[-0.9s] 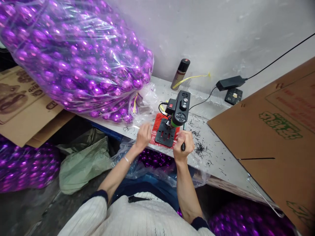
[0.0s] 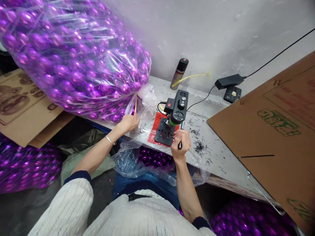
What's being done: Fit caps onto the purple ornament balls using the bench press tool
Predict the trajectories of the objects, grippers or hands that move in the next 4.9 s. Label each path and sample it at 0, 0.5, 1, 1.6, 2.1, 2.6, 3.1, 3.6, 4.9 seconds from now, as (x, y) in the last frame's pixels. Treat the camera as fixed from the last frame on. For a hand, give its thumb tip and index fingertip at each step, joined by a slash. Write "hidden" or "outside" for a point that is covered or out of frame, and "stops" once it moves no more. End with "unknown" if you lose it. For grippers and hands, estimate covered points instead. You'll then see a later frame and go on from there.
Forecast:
purple ornament ball: hidden (134, 103) (151, 124) (164, 130) (167, 130) (167, 131) (168, 131) (168, 131) hidden
left hand: (138, 118)/(135, 114) (140, 112)/(138, 108) (148, 120)/(151, 117) (167, 136)/(164, 126) (168, 135)/(166, 125) (171, 136)/(168, 125) (171, 137)/(168, 126) (171, 137)/(168, 126) (136, 107)/(136, 102)

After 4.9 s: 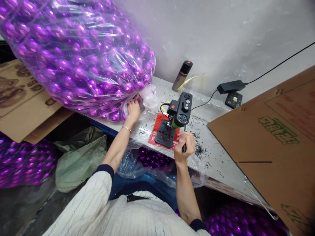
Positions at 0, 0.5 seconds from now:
left hand: (137, 107)/(138, 101) (146, 113)/(140, 104)

